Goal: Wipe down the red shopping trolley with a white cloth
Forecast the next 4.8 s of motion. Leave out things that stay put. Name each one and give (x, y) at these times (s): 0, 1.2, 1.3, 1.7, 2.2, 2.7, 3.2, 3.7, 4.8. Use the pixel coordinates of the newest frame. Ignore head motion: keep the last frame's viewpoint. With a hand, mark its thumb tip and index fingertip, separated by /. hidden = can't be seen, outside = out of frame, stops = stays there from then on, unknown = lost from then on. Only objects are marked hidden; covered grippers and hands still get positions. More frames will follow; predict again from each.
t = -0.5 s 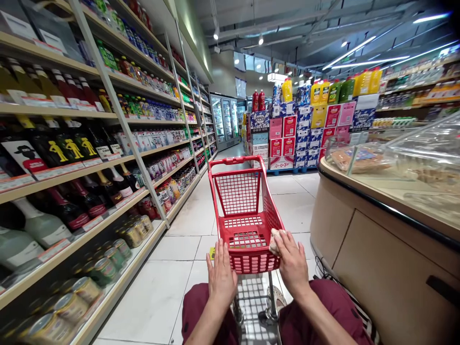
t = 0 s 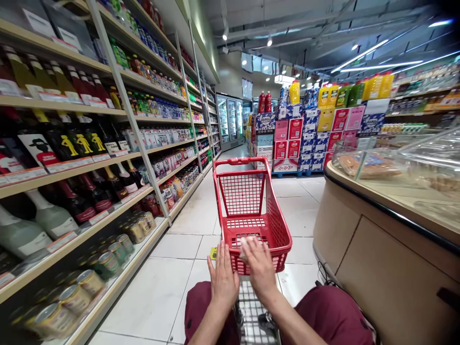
red shopping trolley: (249, 218) (250, 218) (250, 218) (249, 218) (248, 218) (248, 219) (250, 223) (240, 223) (237, 222)
white cloth: (248, 246) (255, 247) (251, 248) (253, 246) (270, 245) (281, 243) (296, 245) (289, 241) (297, 240)
left hand: (228, 270)/(227, 246) (240, 269)/(238, 244) (240, 270)/(239, 245) (240, 269)/(239, 245) (233, 268)/(239, 245) (246, 261)/(247, 252) (262, 251)/(261, 232) (258, 248)/(253, 226) (230, 243)/(229, 223)
right hand: (255, 256)/(243, 241) (267, 257)/(255, 242) (268, 258)/(254, 243) (271, 258)/(258, 243) (275, 258)/(264, 242) (287, 249)/(279, 237) (306, 252)/(292, 238) (299, 254)/(288, 234) (307, 250)/(297, 232)

